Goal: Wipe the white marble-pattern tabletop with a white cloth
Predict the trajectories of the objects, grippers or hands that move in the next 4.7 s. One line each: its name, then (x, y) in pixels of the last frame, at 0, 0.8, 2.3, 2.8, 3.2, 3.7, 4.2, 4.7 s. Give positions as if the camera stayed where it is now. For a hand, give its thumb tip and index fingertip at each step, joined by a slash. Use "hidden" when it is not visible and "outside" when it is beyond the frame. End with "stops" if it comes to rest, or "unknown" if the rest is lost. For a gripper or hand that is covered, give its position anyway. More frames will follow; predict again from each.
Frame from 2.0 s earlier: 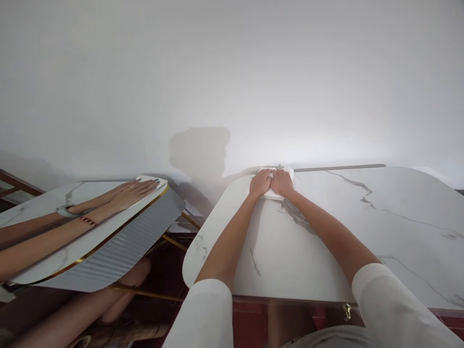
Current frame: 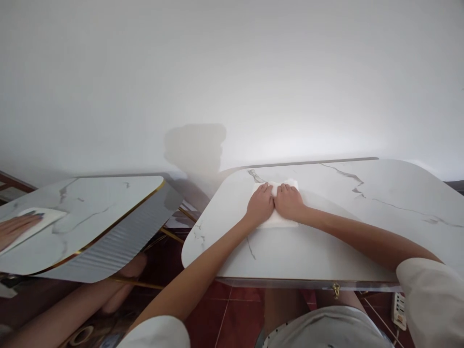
white cloth: (277, 204) (281, 170) (290, 204) (281, 242) (303, 248) (302, 201) (299, 172) (304, 167)
left hand: (268, 194)/(274, 186) (276, 163)/(280, 161) (285, 197)/(290, 188) (276, 233)/(281, 215) (299, 239)/(301, 219) (299, 195)/(303, 191) (296, 166)/(299, 162) (301, 162)/(303, 162)
right hand: (277, 195)/(278, 189) (281, 163)/(284, 163) (290, 197)/(293, 185) (285, 233)/(286, 214) (309, 240)/(305, 219) (305, 195)/(302, 188) (301, 167)/(300, 166) (307, 162)/(305, 161)

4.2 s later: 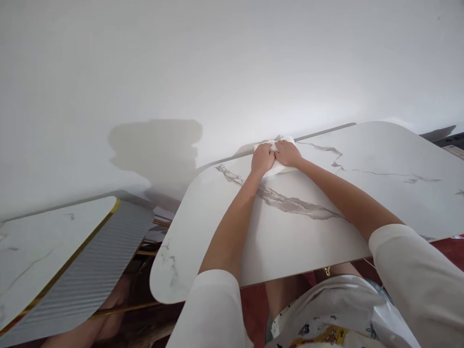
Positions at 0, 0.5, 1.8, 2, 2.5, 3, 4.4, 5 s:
white cloth: (275, 157) (280, 150) (300, 207) (303, 225) (325, 216) (301, 162) (313, 151) (321, 180)
left hand: (270, 151)/(273, 146) (275, 145)/(278, 144) (294, 202)/(294, 186) (297, 217)/(297, 195) (318, 208)/(314, 186) (295, 154)/(301, 152) (310, 145)/(312, 142) (318, 175)/(321, 163)
right hand: (276, 151)/(275, 149) (281, 144)/(280, 143) (302, 201)/(297, 184) (307, 214)/(300, 195) (327, 204)/(317, 187) (303, 155)/(299, 154) (315, 143)/(310, 139) (323, 173)/(318, 162)

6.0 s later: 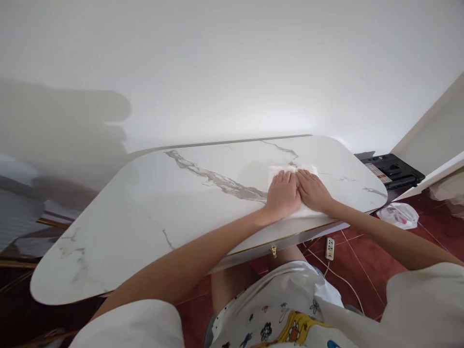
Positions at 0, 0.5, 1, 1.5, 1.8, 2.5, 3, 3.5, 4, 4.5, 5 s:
white cloth: (296, 191) (281, 159) (275, 147) (284, 144) (285, 146) (292, 169) (300, 203) (321, 197) (299, 165) (288, 147) (292, 145)
left hand: (295, 188)/(296, 175) (280, 154)/(282, 153) (274, 142)/(276, 142) (285, 140)/(285, 139) (286, 143)/(286, 142) (293, 166)/(292, 158) (303, 204)/(301, 183) (324, 198)/(320, 180) (300, 160)/(299, 154) (290, 143)/(290, 140) (296, 139)/(293, 137)
right hand: (298, 185)/(293, 175) (284, 153)/(279, 153) (278, 142)/(273, 142) (287, 140)/(282, 137) (288, 143)/(283, 139) (294, 165)/(289, 156) (304, 197)/(295, 182) (323, 192)/(313, 178) (300, 158)/(294, 153) (290, 142)/(285, 140) (295, 139)/(288, 136)

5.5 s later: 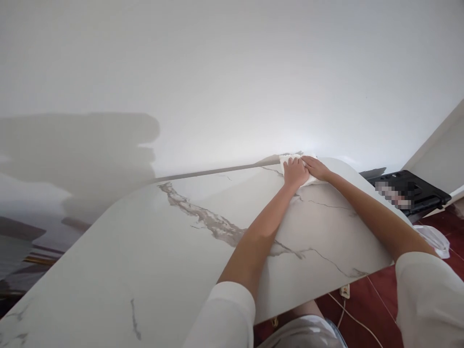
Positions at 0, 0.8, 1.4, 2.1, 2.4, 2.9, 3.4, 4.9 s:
white cloth: (300, 169) (331, 207) (360, 233) (339, 196) (325, 182) (311, 167) (314, 163) (371, 228)
left hand: (304, 166)/(303, 162) (337, 206)/(330, 191) (368, 235)/(357, 210) (345, 195)/(339, 183) (329, 179)/(327, 171) (314, 163)/(314, 160) (319, 159)/(318, 156) (378, 226)/(368, 206)
right hand: (303, 164)/(298, 159) (333, 199)/(324, 187) (362, 224)/(347, 206) (341, 189)/(332, 180) (327, 174)/(321, 169) (314, 161)/(308, 158) (318, 157)/(312, 155) (372, 218)/(358, 203)

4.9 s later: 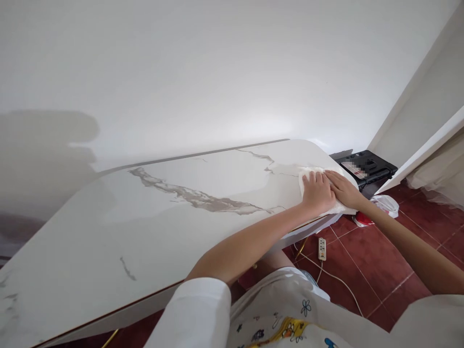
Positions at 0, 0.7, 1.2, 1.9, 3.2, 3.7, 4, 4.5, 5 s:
white cloth: (327, 191) (321, 168) (308, 155) (297, 146) (338, 182) (269, 207) (185, 235) (39, 288) (34, 258)
left hand: (330, 187)/(325, 174) (323, 163)/(323, 159) (309, 150)/(309, 147) (298, 141)/(298, 140) (341, 176)/(337, 167) (268, 204)/(268, 188) (178, 234)/(186, 211) (22, 287)/(55, 250) (17, 257)/(51, 227)
right hand: (328, 183)/(319, 174) (323, 162)/(316, 156) (310, 150)/(304, 146) (299, 142)/(294, 138) (340, 176)/(332, 167) (271, 197)/(269, 183) (183, 226)/(188, 207) (19, 279)/(46, 244) (23, 246)/(46, 224)

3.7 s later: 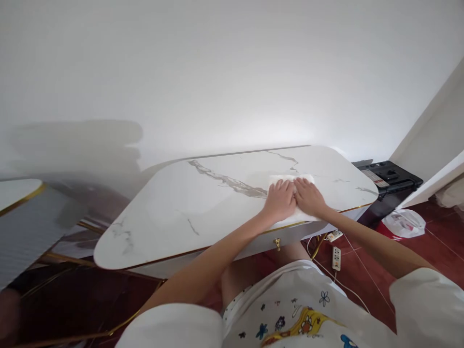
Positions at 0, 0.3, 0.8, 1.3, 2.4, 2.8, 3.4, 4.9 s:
white cloth: (293, 199) (228, 213) (139, 233) (135, 215) (186, 169) (190, 167) (199, 172) (191, 219)
left hand: (293, 195)/(293, 183) (224, 210)/(229, 195) (134, 229)/(148, 210) (129, 211)/(144, 196) (181, 165)/(189, 159) (187, 165)/(194, 159) (193, 171)/(202, 163) (184, 218)/(193, 201)
right hand: (296, 191)/(293, 181) (228, 205)/(230, 192) (133, 224)/(145, 205) (133, 204)/(142, 193) (185, 161)/(187, 160) (190, 161)/(193, 158) (197, 167)/(201, 161) (187, 214)/(193, 197)

